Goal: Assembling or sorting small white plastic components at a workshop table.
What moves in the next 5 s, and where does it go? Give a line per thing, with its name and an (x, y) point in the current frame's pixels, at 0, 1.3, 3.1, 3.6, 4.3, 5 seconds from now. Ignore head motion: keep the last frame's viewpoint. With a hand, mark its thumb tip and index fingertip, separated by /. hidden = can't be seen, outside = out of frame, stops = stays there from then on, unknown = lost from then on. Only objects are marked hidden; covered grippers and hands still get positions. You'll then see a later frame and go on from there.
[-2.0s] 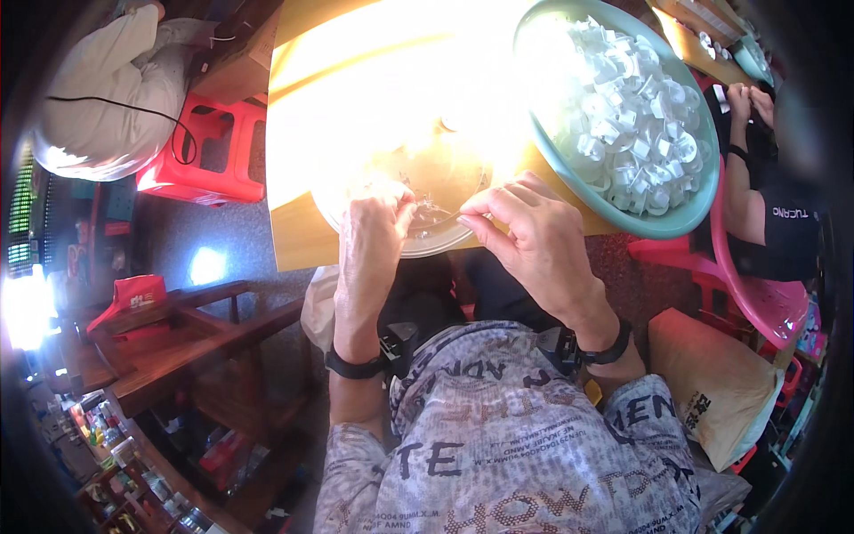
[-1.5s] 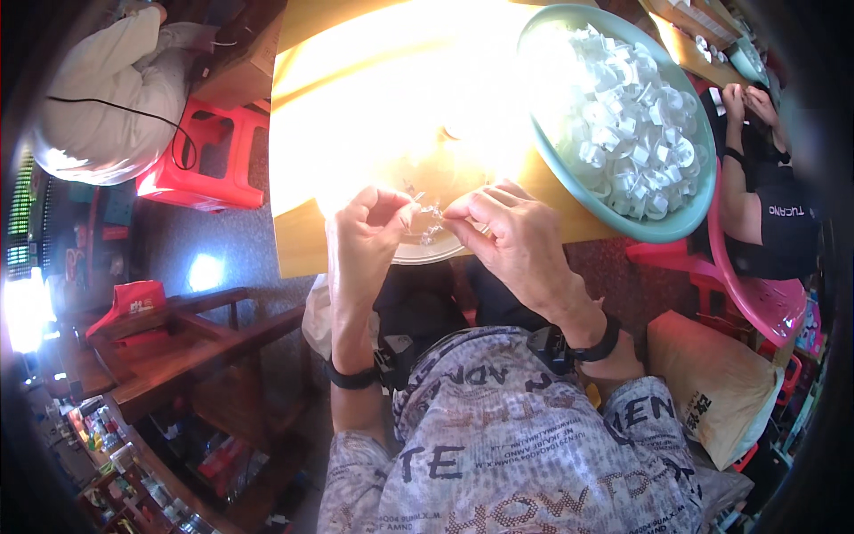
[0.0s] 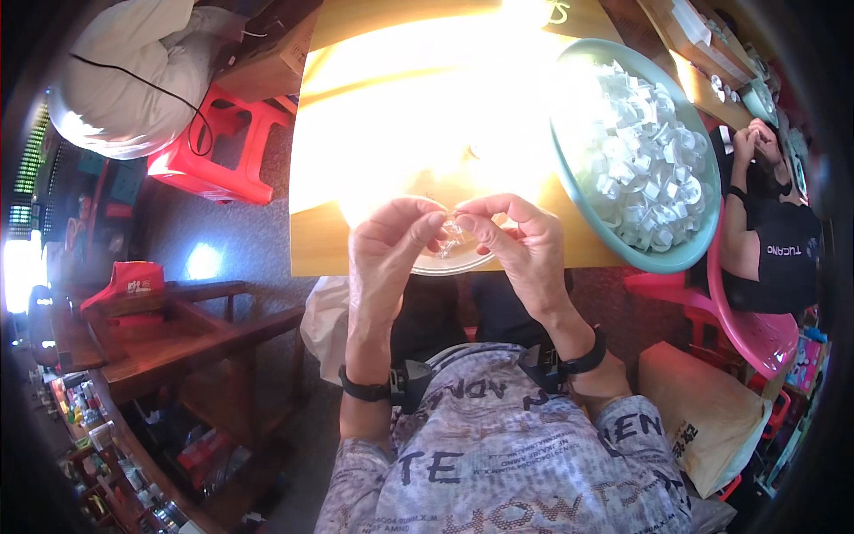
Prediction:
tiny metal wire spring: (451, 215) (450, 244) hidden hidden (463, 235) (462, 241)
left hand: (436, 215)/(436, 213) (425, 238)/(431, 236) (439, 244)/(431, 210) (439, 242)/(431, 212) (448, 254)/(437, 217) (448, 263)/(442, 232)
right hand: (466, 224)/(464, 213) (465, 250)/(470, 237) (468, 243)/(473, 238) (469, 243)/(473, 237) (476, 240)/(479, 234) (478, 246)/(474, 238)

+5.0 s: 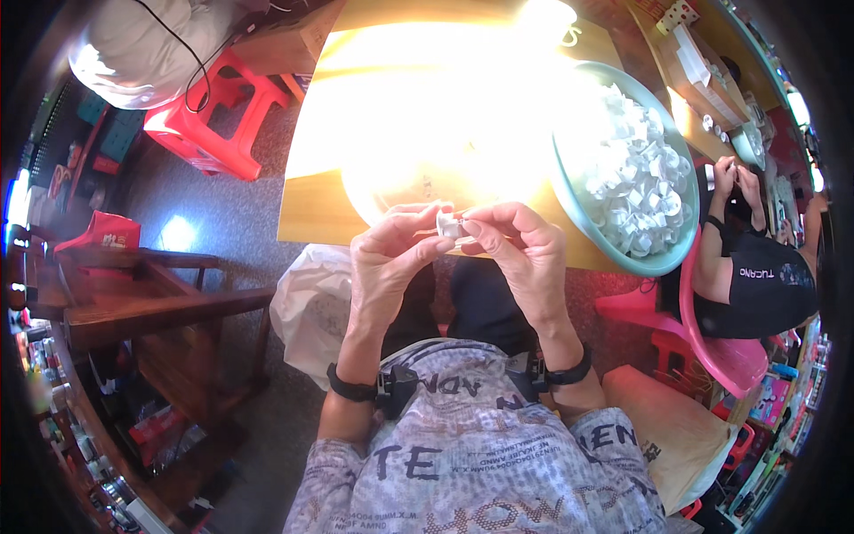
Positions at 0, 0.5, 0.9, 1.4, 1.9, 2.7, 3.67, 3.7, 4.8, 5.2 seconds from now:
small white plastic cap: (448, 226) (476, 223) hidden hidden hidden hidden hidden hidden hidden hidden
small white plastic cap: hidden hidden hidden hidden hidden hidden hidden hidden (443, 224) (433, 204)
tiny metal wire spring: hidden hidden hidden hidden (444, 197) (460, 210) (486, 204) (492, 204) hidden hidden
left hand: (443, 242)/(440, 212) (458, 240)/(455, 201) (397, 200)/(399, 182) (437, 217)/(434, 210) (431, 197)/(429, 194) (448, 214)/(449, 208) (442, 154)/(436, 147) (442, 154)/(436, 147) (432, 232)/(436, 224) (423, 221)/(414, 209)
right hand: (475, 227)/(471, 219) (503, 236)/(501, 227) (672, 224)/(677, 218) (544, 222)/(547, 211) (453, 218)/(457, 205) (474, 221)/(481, 211) (500, 216)/(507, 208) (502, 216)/(508, 209) (463, 240)/(467, 231) (464, 223)/(468, 213)

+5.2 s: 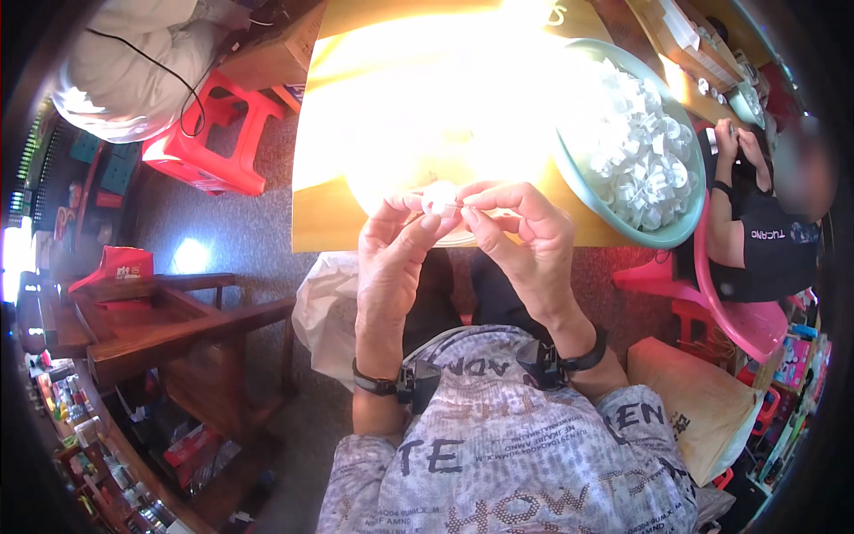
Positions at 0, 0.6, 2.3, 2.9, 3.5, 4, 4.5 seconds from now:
small white plastic cap: (439, 200) (436, 194) (455, 213) (581, 186) hidden hidden hidden
tiny metal wire spring: hidden hidden hidden hidden hidden (441, 194) (462, 191)
left hand: (431, 218)/(420, 207) (428, 215)/(418, 204) (458, 237)/(448, 203) (440, 197)/(433, 164) (438, 203)/(435, 192) (440, 195)/(436, 191) (444, 190)/(447, 186)
right hand: (471, 216)/(474, 205) (466, 207)/(470, 200) (478, 214)/(481, 208) (600, 200)/(600, 193) (679, 207)/(684, 203) (514, 215)/(518, 205) (467, 202)/(476, 192)

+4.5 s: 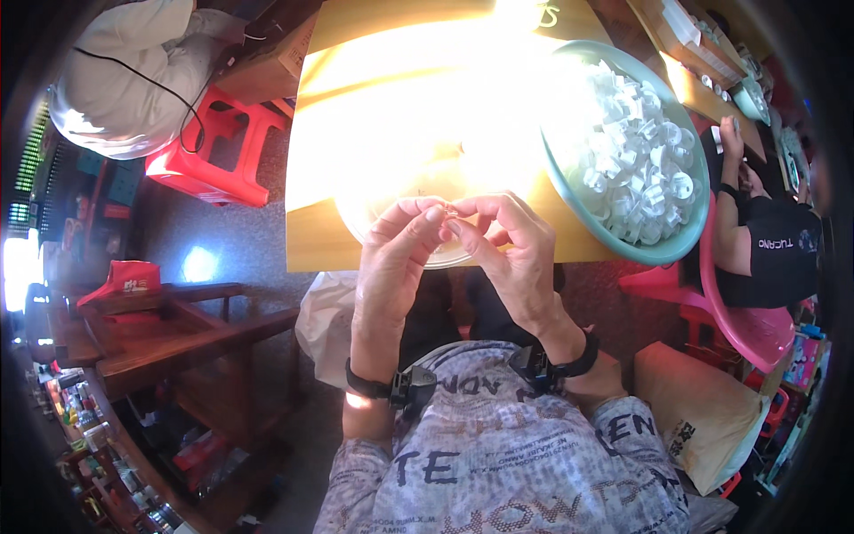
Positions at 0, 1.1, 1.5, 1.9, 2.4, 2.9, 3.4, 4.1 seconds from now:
small white plastic cap: hidden (397, 166) (436, 194) (437, 215) (434, 220) (432, 222) (434, 222) (440, 223)
tiny metal wire spring: (448, 212) (466, 197) (453, 199) hidden hidden hidden hidden (456, 222)
left hand: (430, 212)/(434, 207) (404, 183)/(390, 160) (422, 206)/(415, 203) (425, 230)/(417, 207) (440, 238)/(430, 222) (437, 240)/(422, 229) (439, 240)/(425, 229) (444, 244)/(435, 231)
right hand: (454, 223)/(462, 213) (470, 205)/(471, 205) (463, 205)/(465, 203) (469, 227)/(466, 221) (465, 234)/(467, 230) (459, 236)/(463, 230) (462, 232)/(464, 228) (467, 228)/(470, 224)

